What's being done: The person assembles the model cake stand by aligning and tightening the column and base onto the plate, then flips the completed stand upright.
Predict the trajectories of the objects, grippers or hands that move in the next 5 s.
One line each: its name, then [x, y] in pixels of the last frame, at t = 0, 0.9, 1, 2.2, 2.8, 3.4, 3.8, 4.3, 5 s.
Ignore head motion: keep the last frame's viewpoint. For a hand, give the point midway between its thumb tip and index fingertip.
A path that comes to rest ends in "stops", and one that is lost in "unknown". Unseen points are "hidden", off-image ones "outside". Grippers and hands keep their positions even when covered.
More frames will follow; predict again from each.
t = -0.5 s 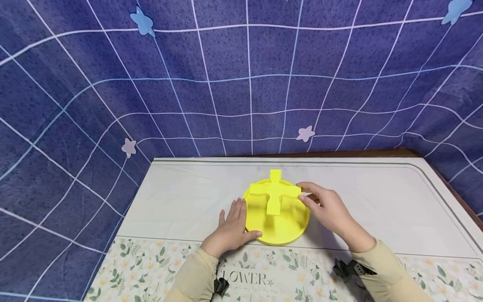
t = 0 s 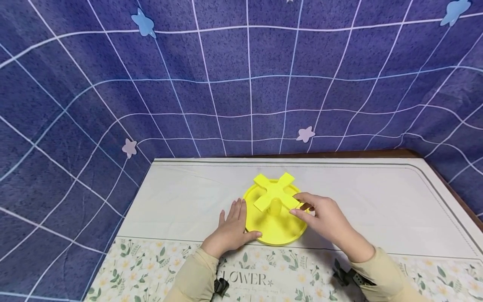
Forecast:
right hand: [287, 205] [275, 212] [278, 210] [294, 198] [285, 211] [276, 214] [292, 194] [293, 191] [289, 206]

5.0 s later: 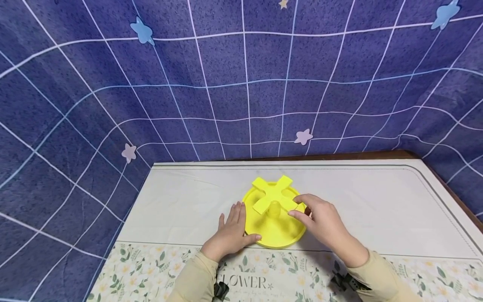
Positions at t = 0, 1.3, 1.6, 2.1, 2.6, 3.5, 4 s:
yellow cross-shaped stand base with column: [273, 194] [273, 193] [273, 194] [273, 194] [274, 193] [274, 193] [273, 183]
right hand: [287, 207] [277, 218] [276, 218] [276, 216] [290, 210] [295, 217] [299, 215]

